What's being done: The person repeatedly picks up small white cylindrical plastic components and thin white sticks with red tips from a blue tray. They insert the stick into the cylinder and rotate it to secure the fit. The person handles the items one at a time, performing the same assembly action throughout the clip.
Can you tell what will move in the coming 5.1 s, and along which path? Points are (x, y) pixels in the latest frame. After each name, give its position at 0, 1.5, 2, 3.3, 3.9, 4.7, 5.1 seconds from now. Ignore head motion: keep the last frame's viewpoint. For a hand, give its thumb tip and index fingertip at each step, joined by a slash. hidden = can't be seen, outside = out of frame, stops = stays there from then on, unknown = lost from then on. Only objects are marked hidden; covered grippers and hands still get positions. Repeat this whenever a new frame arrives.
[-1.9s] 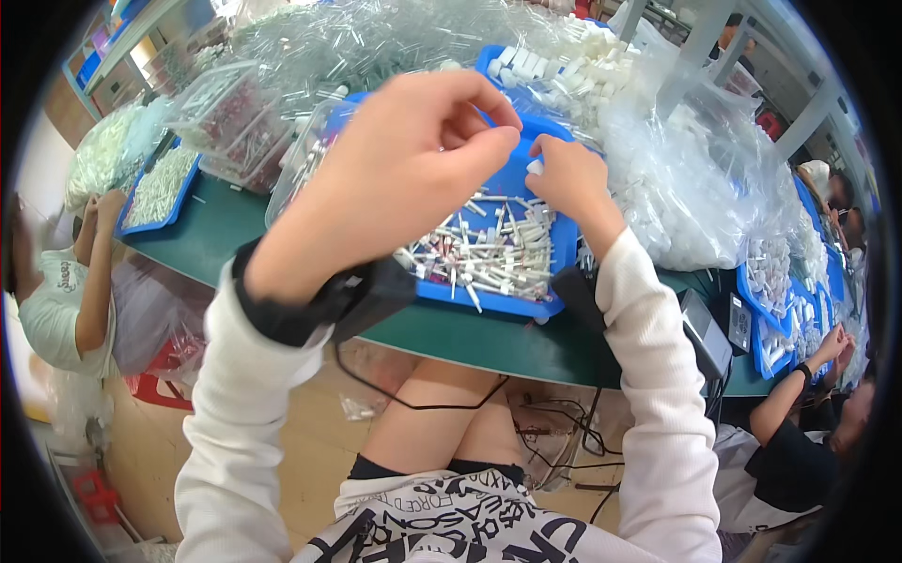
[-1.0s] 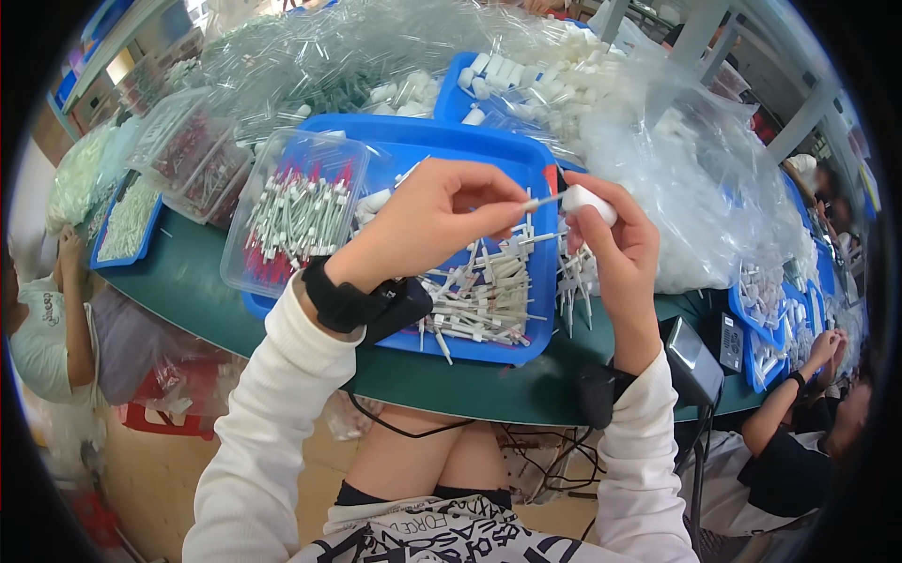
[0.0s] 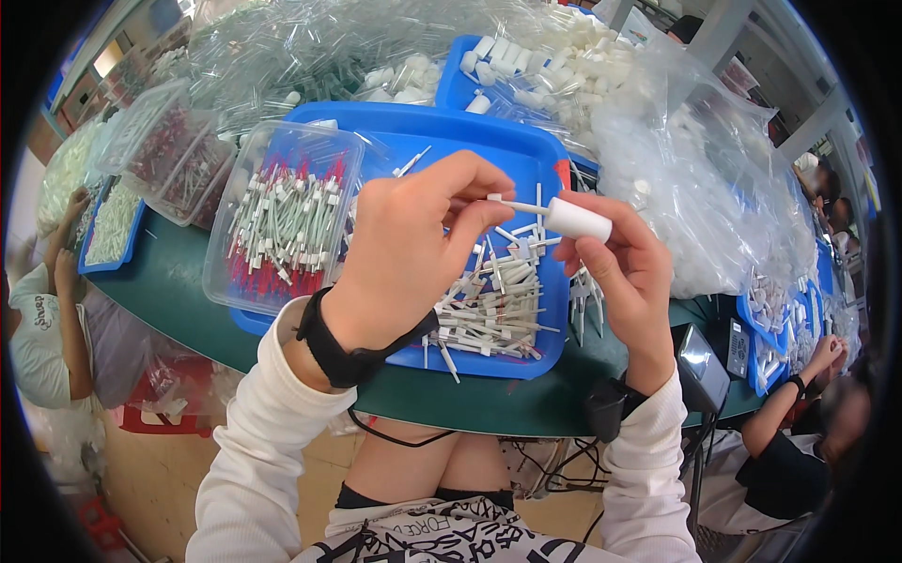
white plastic cylinder: (579, 221) (597, 262) (579, 238) (531, 229) (607, 216) (607, 228) (592, 245)
thin white stick with collar: (519, 205) (553, 256) (531, 214) (414, 161) stops
white stick with translucent cap and red wires: hidden hidden hidden hidden (536, 198) (536, 206) (541, 226)
left hand: (488, 206)/(500, 182) (527, 279)/(535, 239) (508, 215)/(512, 193) (511, 257)/(518, 221) (506, 211)/(497, 172) (504, 216)/(502, 182) (507, 215)/(508, 203)
right hand: (582, 237)/(567, 198) (593, 293)/(610, 239) (582, 263)/(595, 230) (547, 240)/(550, 217) (611, 241)/(624, 212) (613, 252)/(625, 219) (600, 265)/(610, 228)

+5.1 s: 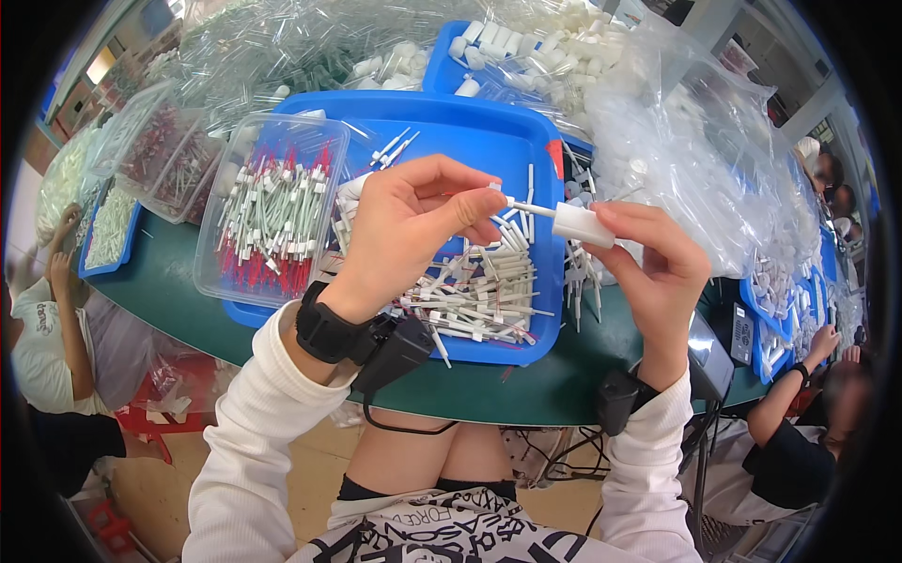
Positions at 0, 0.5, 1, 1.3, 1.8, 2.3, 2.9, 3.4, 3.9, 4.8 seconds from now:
white plastic cylinder: (584, 225) (558, 245) (520, 198) (515, 194) (499, 192) (512, 209) (546, 232) (551, 240) (556, 238) (559, 243)
white stick with translucent cap and red wires: (528, 207) (519, 227) (514, 201) (518, 193) (502, 191) (514, 208) (539, 229) (542, 237) (547, 236) (551, 240)
clear plastic tube: hidden hidden hidden (554, 85) (583, 152) (570, 209) (556, 233) (556, 241) (562, 240) (564, 244)
left hand: (492, 196)/(494, 185) (508, 237)/(513, 221) (508, 225)/(515, 177) (485, 179)/(494, 166) (491, 199)/(483, 176) (503, 222)/(482, 200) (498, 235)/(504, 201) (494, 239)/(513, 219) (503, 248)/(515, 207) (496, 248)/(512, 216)
right hand: (593, 247)/(601, 208) (566, 270)/(576, 227) (550, 178)/(541, 155) (565, 88)/(553, 69) (590, 177)/(593, 146) (557, 236)/(564, 195) (547, 246)/(554, 207) (541, 259)/(548, 218) (544, 259)/(559, 216) (539, 264)/(547, 218)

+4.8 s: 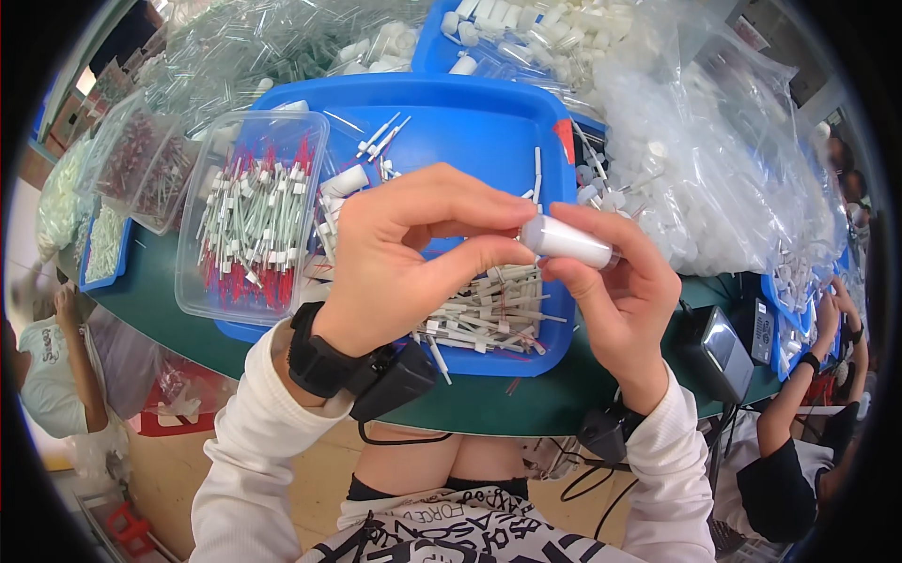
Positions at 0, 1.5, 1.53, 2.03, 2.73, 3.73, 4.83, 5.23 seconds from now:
white plastic cylinder: (574, 243) (571, 233) (571, 233) (570, 245) (606, 272) (590, 300) (577, 302) (599, 315)
white stick with translucent cap and red wires: (564, 241) (562, 230) (562, 230) (562, 241) (609, 262) (592, 290) (578, 293) (600, 306)
clear plastic tube: (579, 245) (577, 235) (577, 234) (574, 247) (606, 275) (589, 303) (577, 306) (598, 318)
left hand: (499, 250)/(517, 214) (504, 244)/(517, 205) (501, 243)/(514, 207) (506, 244)/(523, 211) (515, 232)/(524, 195) (507, 231)/(522, 214) (508, 233)/(520, 222) (511, 248)/(526, 233)
right hand: (550, 268)/(559, 214) (562, 253)/(567, 206) (562, 254)/(569, 208) (561, 260)/(582, 219) (623, 216)/(615, 287) (607, 241)/(582, 304) (596, 217)/(572, 286) (610, 257)/(590, 323)

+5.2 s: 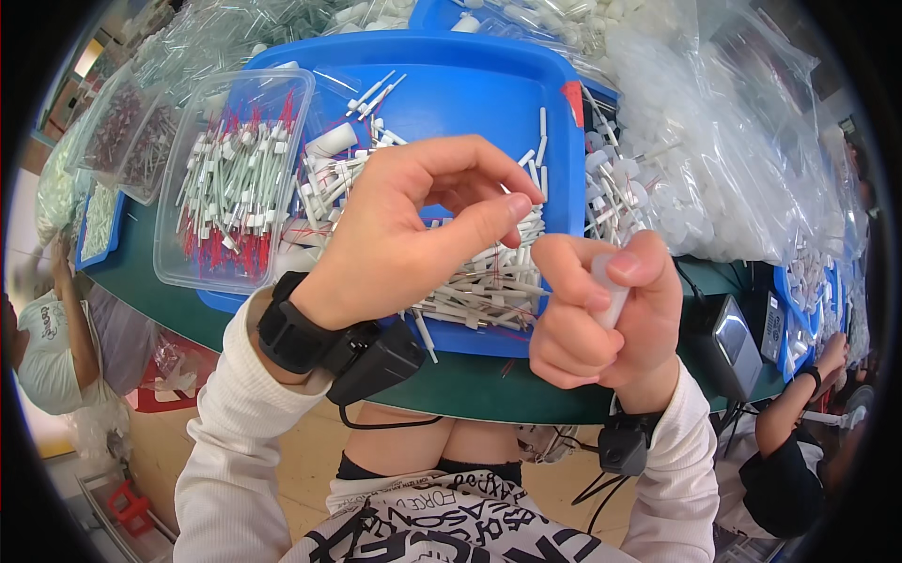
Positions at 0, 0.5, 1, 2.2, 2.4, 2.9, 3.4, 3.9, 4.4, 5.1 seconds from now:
white plastic cylinder: (609, 293) (576, 281) (568, 185) (509, 144) (478, 109) (506, 142) stops
white stick with translucent cap and red wires: (610, 283) (576, 270) (556, 181) (502, 136) (474, 104) (502, 140) stops
clear plastic tube: (607, 297) (576, 286) (573, 187) (513, 148) (483, 112) (512, 145) stops
white stick with translucent cap and red wires: hidden hidden hidden hidden hidden hidden (459, 81) (470, 113) (361, 48) (358, 53)
left hand: (511, 211)/(528, 196) (533, 267)/(564, 209) (515, 213)/(520, 132) (450, 119)/(450, 64) (388, 84)/(336, 17) (442, 125)/(446, 87) (414, 91)/(430, 63) (434, 121)/(449, 87) (283, 77)/(291, 48) (296, 76)/(293, 48)
right hand: (624, 227)/(598, 302) (615, 177)/(533, 256) (606, 230)/(629, 174) (504, 190)/(525, 140) (520, 125)/(545, 90) (710, 160)/(710, 166) outside (601, 17)/(612, 5) (395, 4)/outside (375, 20)/(368, 19)

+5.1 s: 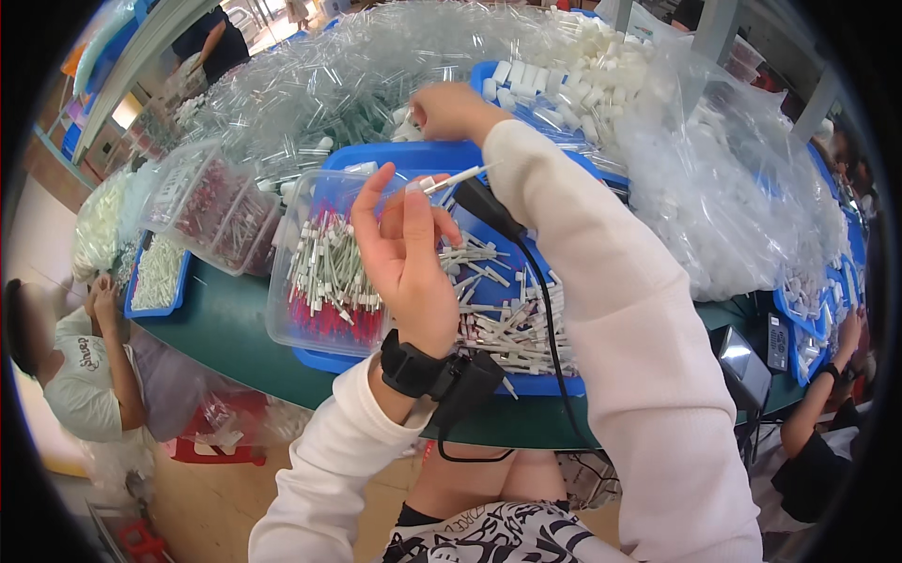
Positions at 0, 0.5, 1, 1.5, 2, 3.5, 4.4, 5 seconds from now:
white stick with translucent cap and red wires: (451, 180) (497, 198) (539, 225) (567, 250) (572, 266) (562, 274) (586, 267) (590, 280)
white plastic cylinder: hidden (589, 162) (610, 235) (602, 249) (576, 267) (565, 274) (594, 269) (598, 283)
left hand: (410, 196)/(395, 168) (464, 206)/(455, 168) (508, 226)/(514, 189) (544, 263)/(554, 217) (545, 276)/(561, 236) (556, 278)/(559, 263) (543, 273)/(560, 252) (551, 281)/(564, 251)
right hand: (427, 123)/(420, 121) (620, 159)/(652, 171) (630, 253)/(668, 248) (620, 265)/(662, 275) (597, 282)/(635, 294) (579, 292)/(589, 256) (598, 286)/(598, 241) (584, 299)/(589, 256)

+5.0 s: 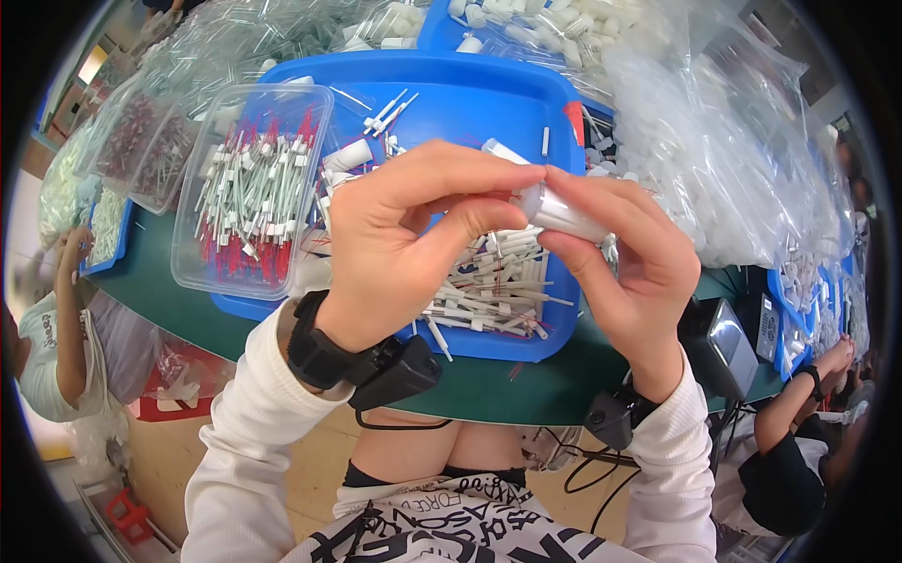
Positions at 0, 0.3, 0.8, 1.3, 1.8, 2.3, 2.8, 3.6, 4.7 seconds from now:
white stick with translucent cap and red wires: (558, 213) (552, 219) (570, 203) (570, 216) (564, 221) (569, 233) (570, 218) (563, 238) (648, 242)
white plastic cylinder: (569, 217) (563, 223) (584, 205) (582, 220) (575, 225) (581, 237) (580, 222) (570, 242) (645, 251)
clear plastic tube: (575, 220) (569, 226) (591, 207) (588, 223) (580, 226) (588, 240) (585, 225) (574, 244) (644, 255)
left hand: (502, 209)/(522, 168) (506, 220)/(522, 185) (518, 225)/(531, 181) (503, 229)/(526, 194) (505, 234)/(517, 203) (511, 236)/(521, 199) (509, 252)/(536, 195) (497, 240)/(519, 220) (502, 199)/(525, 178)
right hand: (549, 238)/(558, 178) (549, 240)/(550, 185) (566, 231)/(572, 165) (558, 242)/(576, 199) (551, 246)/(567, 192) (551, 259)/(573, 206) (556, 240)/(578, 193) (555, 243)/(573, 214) (669, 187)/(648, 269)

